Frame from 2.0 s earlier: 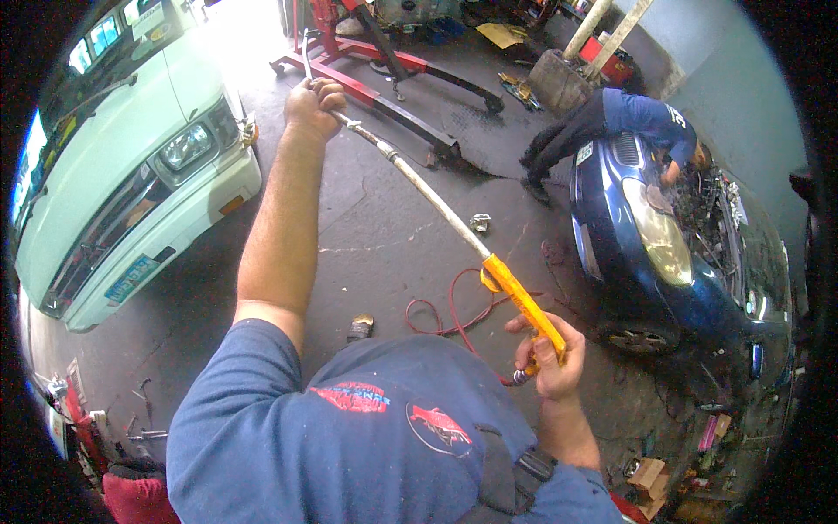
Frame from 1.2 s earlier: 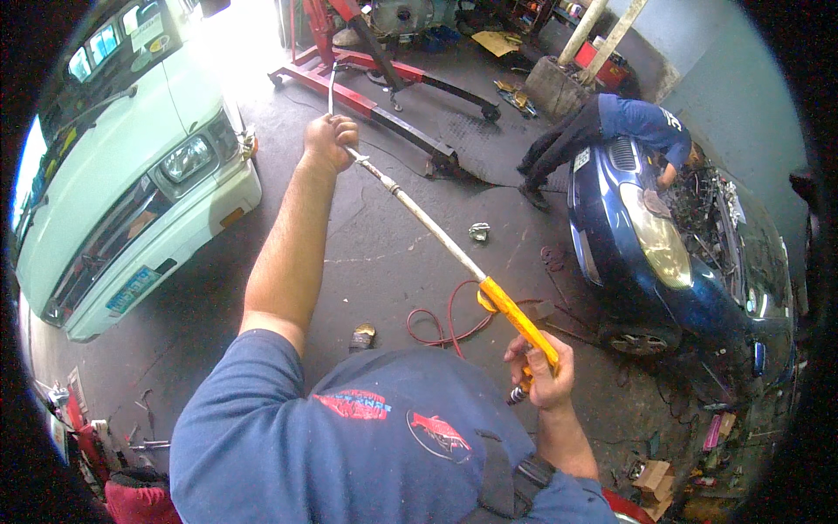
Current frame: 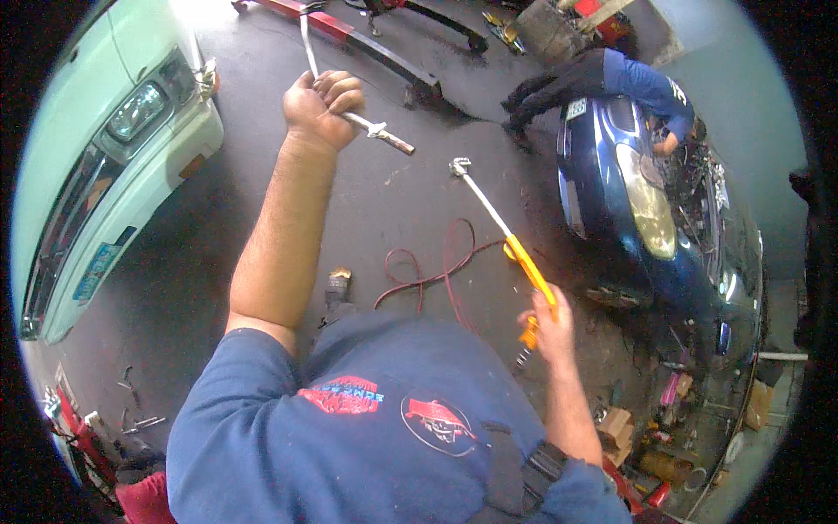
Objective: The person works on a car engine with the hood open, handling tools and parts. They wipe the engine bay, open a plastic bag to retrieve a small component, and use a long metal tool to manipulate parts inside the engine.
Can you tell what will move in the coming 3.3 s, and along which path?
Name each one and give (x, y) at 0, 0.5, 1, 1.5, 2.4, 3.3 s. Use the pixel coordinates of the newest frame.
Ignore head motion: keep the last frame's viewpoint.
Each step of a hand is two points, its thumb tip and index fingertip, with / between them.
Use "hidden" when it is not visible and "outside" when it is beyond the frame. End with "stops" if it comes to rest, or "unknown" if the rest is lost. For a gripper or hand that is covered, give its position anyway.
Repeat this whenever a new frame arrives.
bent metal tube: (317, 79) (371, 182) (382, 237) (495, 201) (595, 172) hidden
yellow air blow gun with red hose: (532, 271) (482, 291) (437, 309) stops
left hand: (314, 70)/(317, 82) (366, 174)/(368, 190) (373, 235)/(382, 240) (488, 208)/(490, 214) (581, 151)/(575, 184) (461, 161)/(459, 158)
right hand: (536, 295)/(529, 293) (480, 297)/(475, 306) (448, 287)/(453, 290) (512, 231)/(517, 215) (578, 293)/(597, 257) (539, 357)/(571, 347)

